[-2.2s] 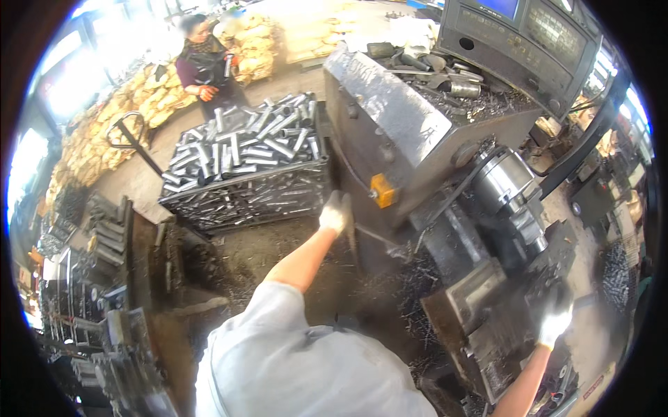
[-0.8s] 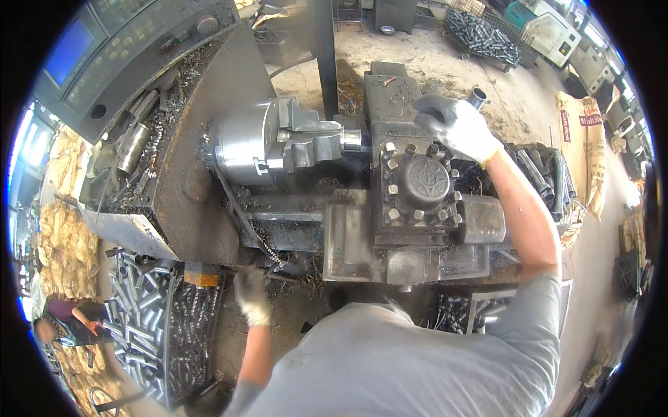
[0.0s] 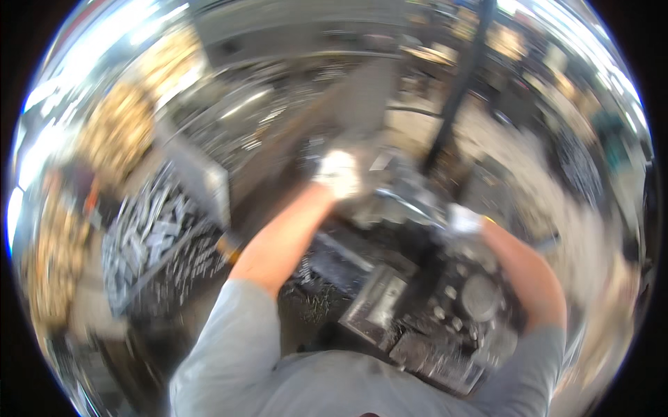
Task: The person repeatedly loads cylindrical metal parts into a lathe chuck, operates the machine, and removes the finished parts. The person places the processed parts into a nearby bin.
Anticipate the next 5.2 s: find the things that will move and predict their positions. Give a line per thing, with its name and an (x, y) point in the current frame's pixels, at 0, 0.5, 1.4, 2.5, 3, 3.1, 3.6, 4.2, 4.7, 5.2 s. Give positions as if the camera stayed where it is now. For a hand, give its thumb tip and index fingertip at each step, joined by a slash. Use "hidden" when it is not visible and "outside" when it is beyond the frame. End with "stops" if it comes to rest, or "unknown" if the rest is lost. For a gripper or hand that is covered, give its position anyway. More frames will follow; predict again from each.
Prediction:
flared steel tube: (438, 218) (473, 224) (372, 317) hidden hidden hidden hidden hidden hidden hidden
flared steel tube: hidden hidden hidden (564, 324) (389, 324) (335, 300) (349, 292) (459, 221) (444, 224) (442, 212)
steel half sleeve: hidden hidden (352, 327) (313, 322) (364, 312) (329, 281) (346, 283) (464, 226) hidden hidden
steel half sleeve: hidden hidden hidden (383, 303) (383, 303) (383, 303) (364, 285) (466, 217) hidden hidden
steel lathe chuck: (371, 186) (373, 177) (358, 175) stops
left hand: (385, 174)/(385, 145) (386, 175)/(383, 161) (363, 306)/(373, 312) (303, 297)/(323, 293) (392, 322)/(396, 281) (351, 288)/(356, 270) (343, 263)/(362, 264) (295, 293)/(297, 285) (227, 266)/(238, 268) (224, 254)/(232, 259)
right hand: (439, 239)/(447, 237) (490, 241)/(497, 217) (353, 345)/(367, 340) (573, 323)/(573, 331) (392, 349)/(430, 309) (365, 319)/(393, 292) (337, 305)/(355, 288) (480, 235)/(482, 219) (449, 249)/(464, 241) (438, 237)/(449, 216)

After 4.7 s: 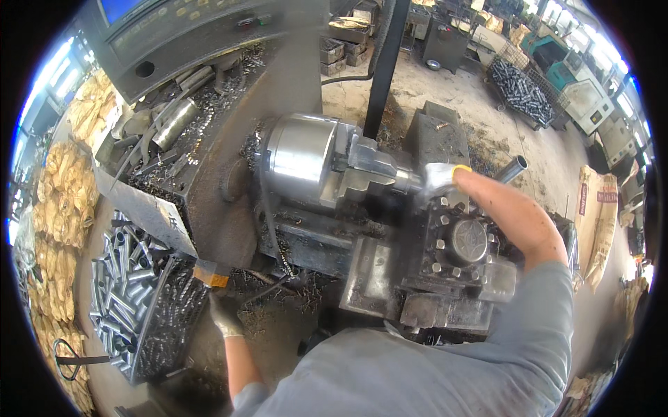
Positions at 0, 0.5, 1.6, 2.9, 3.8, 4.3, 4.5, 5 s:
left hand: (211, 292)/(222, 289) (204, 280)/(213, 283) (257, 58)/(240, 22) outside outside unknown
right hand: (420, 204)/(432, 192) (406, 195)/(410, 172) (397, 331)/(397, 316) outside unknown

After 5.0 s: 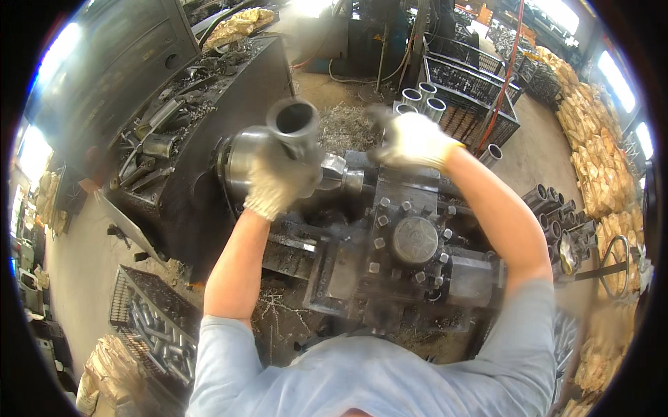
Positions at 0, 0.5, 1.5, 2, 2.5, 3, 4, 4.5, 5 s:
flared steel tube: (354, 181) (350, 178) (310, 299) (390, 325) (387, 319) stops
flared steel tube: (293, 130) (339, 266) (351, 262) (351, 262) (354, 261) (285, 286) (372, 178) (364, 182) (353, 183)
steel half sleeve: hidden hidden (310, 305) (280, 307) (293, 295) (273, 288) (376, 184) hidden hidden
steel half sleeve: hidden hidden (326, 307) (323, 301) (323, 301) (335, 288) (378, 173) hidden hidden
left hand: (332, 147)/(312, 135) (355, 275)/(346, 253) (318, 294)/(317, 286) (259, 278)/(291, 287) (268, 267)/(299, 269) (258, 261)/(290, 272) (264, 283)/(270, 278) (183, 291)/(196, 293) (189, 284)/(199, 286)
right hand: (377, 154)/(371, 114) (367, 188)/(369, 185) (324, 334)/(339, 331) (371, 322)/(376, 314) (337, 281)/(342, 264) (329, 298)/(335, 290) (391, 197)/(393, 171) (379, 199)/(397, 194) (385, 174)/(389, 143)

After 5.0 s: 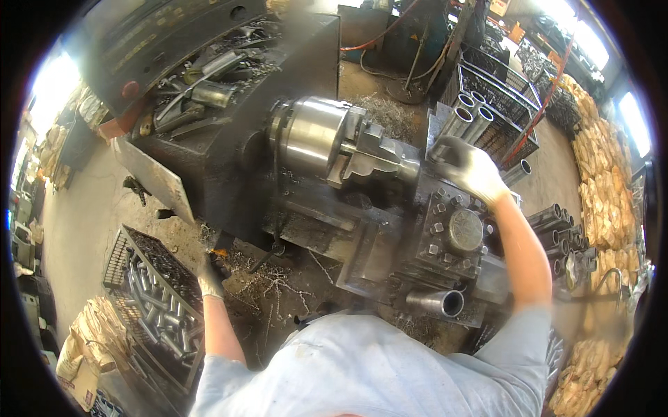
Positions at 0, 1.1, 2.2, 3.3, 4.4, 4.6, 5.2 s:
flared steel tube: (435, 303) (431, 309) outside outside stops
left hand: (204, 251)/(215, 255) (273, 327)/(266, 319) outside outside unknown
right hand: (440, 167)/(444, 140) (423, 304)/(429, 290) outside/(236, 411) outside outside outside unknown

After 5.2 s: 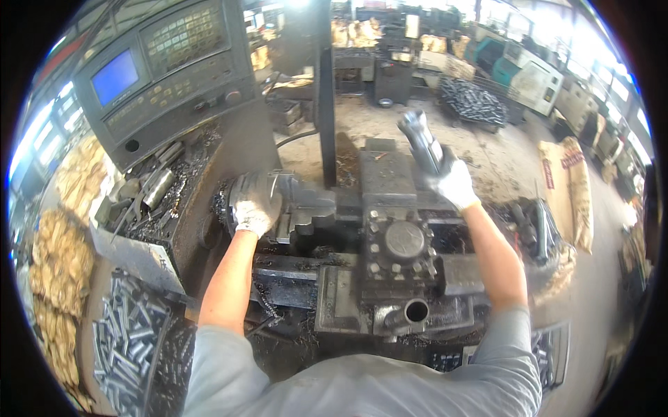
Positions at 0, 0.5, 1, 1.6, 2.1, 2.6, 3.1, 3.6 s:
flared steel tube: (422, 142) (329, 299) (419, 375) hidden hidden hidden hidden hidden
flared steel tube: (408, 315) (408, 315) (408, 315) (359, 341) (300, 301) (326, 221) (348, 206) (337, 201)
steel half sleeve: (422, 153) (331, 314) (295, 311) (311, 341) (300, 302) (343, 260) (352, 214) hidden
steel half sleeve: (431, 148) (344, 309) (351, 309) (351, 309) (333, 294) (360, 240) (351, 202) hidden
left hand: (274, 194)/(267, 168) (334, 299)/(334, 284) (284, 285)/(305, 292) (301, 309)/(326, 322) (290, 275)/(312, 277) (327, 274)/(327, 268) (292, 300)/(292, 293) (195, 329)/(205, 331)
right hand: (420, 174)/(437, 152) (332, 336)/(361, 300) (420, 406)/(433, 389) (358, 336)/(361, 311) (333, 303)/(343, 291) (346, 283)/(341, 225) (361, 225)/(356, 207) (347, 217)/(337, 195)

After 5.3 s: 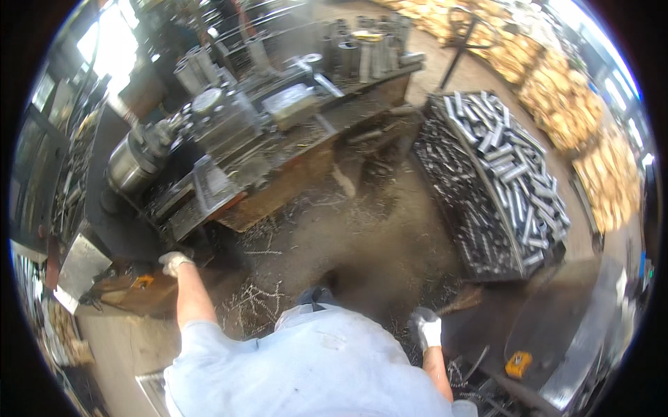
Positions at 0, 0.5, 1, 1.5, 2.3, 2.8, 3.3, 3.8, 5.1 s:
flared steel tube: (177, 122) (177, 122) (177, 122) (177, 122) (177, 122) (177, 122) (179, 125) (180, 125) (194, 111)
flared steel tube: hidden hidden hidden hidden (202, 156) (197, 169) (194, 160) stops
flared steel tube: hidden hidden hidden hidden (349, 81) (205, 70) (197, 69) stops
left hand: (168, 263)/(172, 265) (218, 264)/(215, 265) (322, 234)/(316, 233) (420, 194)/(415, 195) (239, 181)/(212, 167) (219, 179)/(205, 176) (146, 168)/(123, 147) (141, 159)/(135, 144) (135, 155)/(122, 138)
right hand: (413, 314)/(414, 308) (394, 260)/(395, 258) (510, 228)/(509, 232) (518, 225)/(517, 224) (385, 72)/(373, 74) (199, 71)/(205, 65) (194, 127)/(193, 129) (184, 110)/(189, 110) (213, 100)/(210, 89)

